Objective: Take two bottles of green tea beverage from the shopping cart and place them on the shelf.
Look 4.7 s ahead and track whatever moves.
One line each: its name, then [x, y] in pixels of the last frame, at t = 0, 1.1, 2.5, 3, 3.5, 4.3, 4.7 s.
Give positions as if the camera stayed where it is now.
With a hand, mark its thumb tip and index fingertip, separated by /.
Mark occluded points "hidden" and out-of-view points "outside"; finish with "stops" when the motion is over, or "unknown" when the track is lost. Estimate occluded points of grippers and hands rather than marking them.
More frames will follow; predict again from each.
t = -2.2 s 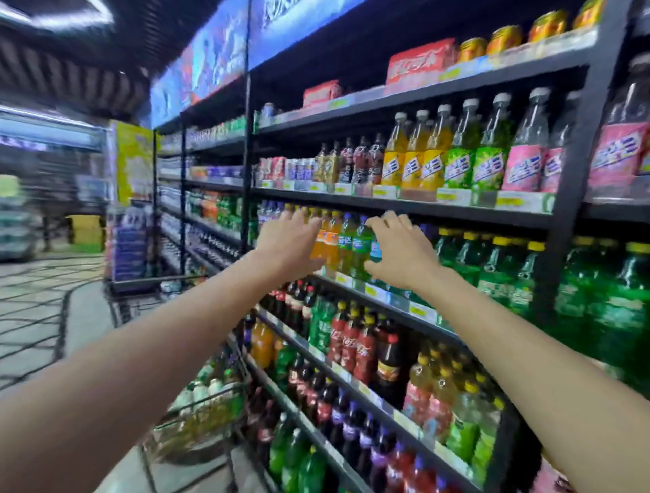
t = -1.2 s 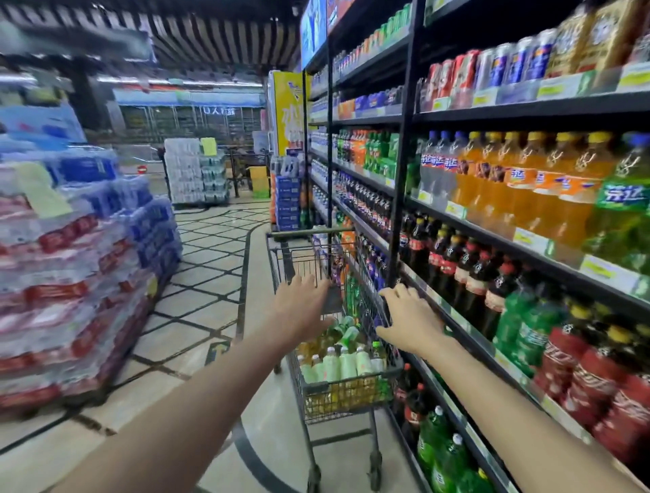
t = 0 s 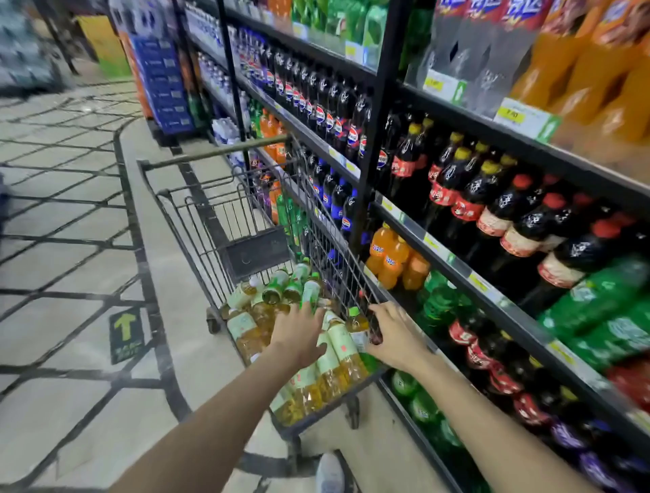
green tea bottle with green cap: [311, 293] [311, 293] [311, 293] [311, 293] [311, 293] [303, 313] [304, 284]
green tea bottle with green cap: [360, 333] [360, 333] [325, 317] [332, 320] [335, 313] [326, 309] [328, 286]
left hand: [327, 342]/[317, 309] [319, 334]/[312, 311] [301, 307]/[295, 296] [307, 303]/[299, 295] [317, 308]/[300, 300] [308, 318]/[291, 313] [309, 293]/[290, 288]
right hand: [364, 339]/[370, 304] [360, 321]/[344, 307] [316, 315]/[315, 300] [322, 318]/[334, 305] [325, 312]/[342, 297] [318, 311]/[332, 297] [316, 282]/[335, 275]

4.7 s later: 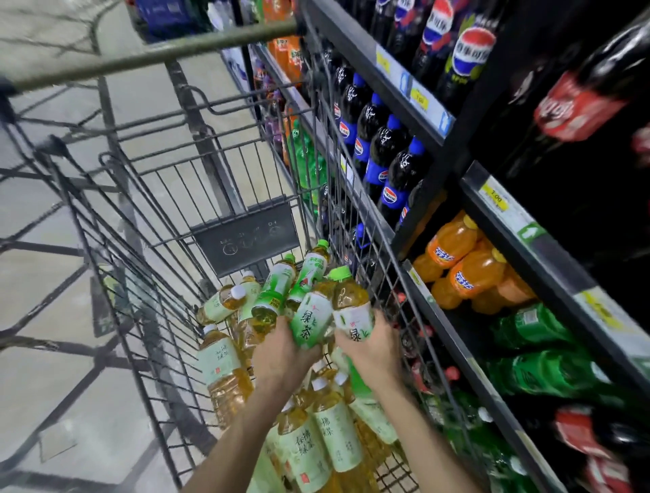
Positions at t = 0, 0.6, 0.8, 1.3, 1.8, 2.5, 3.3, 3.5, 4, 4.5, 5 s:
green tea bottle with green cap: [313, 316] [316, 292] [345, 303] outside hidden hidden hidden hidden hidden hidden hidden
green tea bottle with green cap: [353, 325] [379, 357] [431, 409] hidden hidden hidden hidden hidden hidden hidden hidden
left hand: [320, 339]/[290, 324] [326, 350]/[287, 324] [345, 416]/[316, 328] unknown
right hand: [333, 329]/[368, 307] [326, 365]/[379, 333] [370, 403]/[429, 384] unknown

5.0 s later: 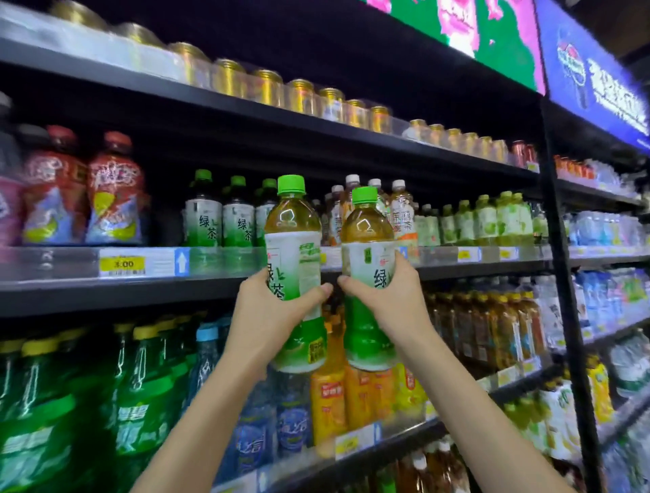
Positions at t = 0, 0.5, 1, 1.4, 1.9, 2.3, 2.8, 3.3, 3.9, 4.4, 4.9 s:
green tea bottle with green cap: [295, 274] [279, 162] [275, 175] [264, 186] [273, 204] [269, 209] [266, 210] [264, 212] [269, 218] [269, 218] hidden
green tea bottle with green cap: [369, 276] [351, 181] [344, 186] [325, 205] [331, 209] [324, 211] [324, 213] [327, 212] [331, 211] hidden hidden
left hand: [328, 289]/[315, 276] [323, 188]/[311, 183] [318, 192]/[305, 184] [309, 209]/[290, 198] [312, 231]/[284, 229] [317, 236]/[278, 231] [313, 242]/[278, 232] [303, 238]/[267, 220] [184, 223]/[159, 173] unknown
right hand: [338, 280]/[358, 255] [323, 180]/[332, 177] [315, 187]/[334, 176] [299, 217]/[309, 203] [310, 225]/[315, 210] [301, 230]/[313, 212] [306, 237]/[317, 214] [311, 231]/[325, 208] [219, 228]/[227, 170] outside unknown

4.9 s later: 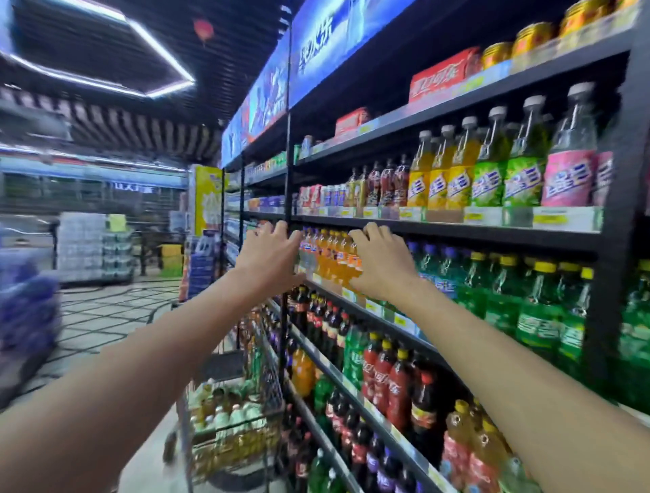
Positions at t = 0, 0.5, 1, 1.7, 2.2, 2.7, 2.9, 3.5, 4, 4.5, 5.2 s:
left hand: [309, 273]/[296, 236] [244, 316]/[232, 288] [203, 335]/[195, 312] [172, 337]/[170, 322] [194, 342]/[194, 331] [208, 344]/[211, 336] [211, 346]/[216, 339] [215, 363]/[222, 358] [230, 384]/[228, 380] [232, 393]/[230, 382] [229, 380]/[226, 375]
right hand: [347, 277]/[354, 234] [273, 320]/[279, 289] [232, 339]/[238, 315] [203, 342]/[215, 325] [209, 344]/[220, 331] [218, 348]/[230, 340] [217, 351]/[233, 347] [223, 366]/[237, 362] [235, 382]/[247, 379] [237, 391]/[255, 382] [233, 386]/[243, 389]

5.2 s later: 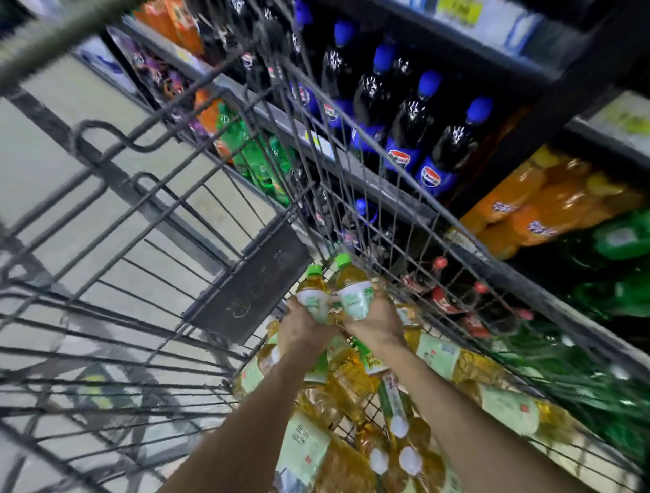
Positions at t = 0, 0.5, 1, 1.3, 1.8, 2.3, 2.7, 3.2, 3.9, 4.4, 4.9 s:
green tea bottle with green cap: [314, 317] [321, 321] [401, 373] hidden hidden hidden hidden hidden hidden hidden hidden
green tea bottle with green cap: [359, 310] [402, 330] [580, 444] hidden hidden hidden hidden hidden hidden hidden hidden
left hand: [331, 326]/[297, 301] [350, 346]/[305, 317] outside/[419, 380] unknown
right hand: [344, 322]/[366, 310] [372, 360]/[416, 320] outside unknown

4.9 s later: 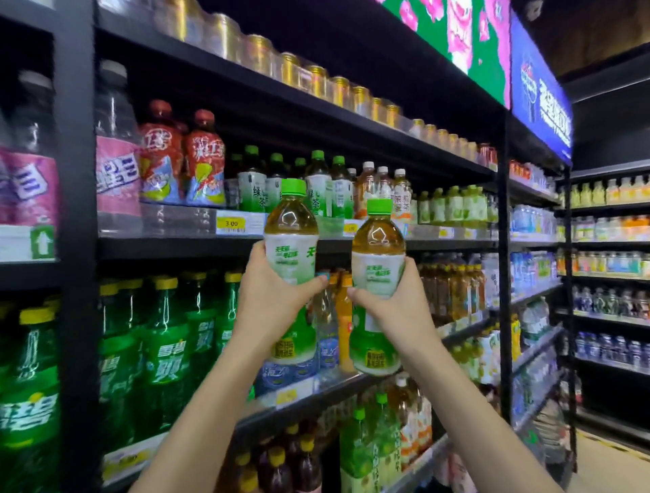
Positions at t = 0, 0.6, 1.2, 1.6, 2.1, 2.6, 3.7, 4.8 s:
green tea bottle with green cap: [290, 270] [286, 173] [295, 144] [285, 157] [269, 178] [273, 178] [272, 182] [278, 184]
green tea bottle with green cap: [377, 286] [341, 187] [326, 156] [313, 174] [302, 183] [314, 184] [299, 189] [302, 189]
left hand: [328, 278]/[291, 248] [315, 186]/[282, 161] [314, 158]/[286, 132] [303, 168]/[278, 147] [293, 177]/[249, 171] [287, 183]/[250, 153] [278, 193]/[270, 140] [288, 188]/[280, 144]
right hand: [346, 290]/[375, 260] [317, 192]/[340, 174] [306, 157]/[324, 147] [296, 177]/[312, 164] [284, 191]/[306, 172] [295, 195]/[326, 150] [287, 199]/[299, 156] [310, 196]/[310, 162]

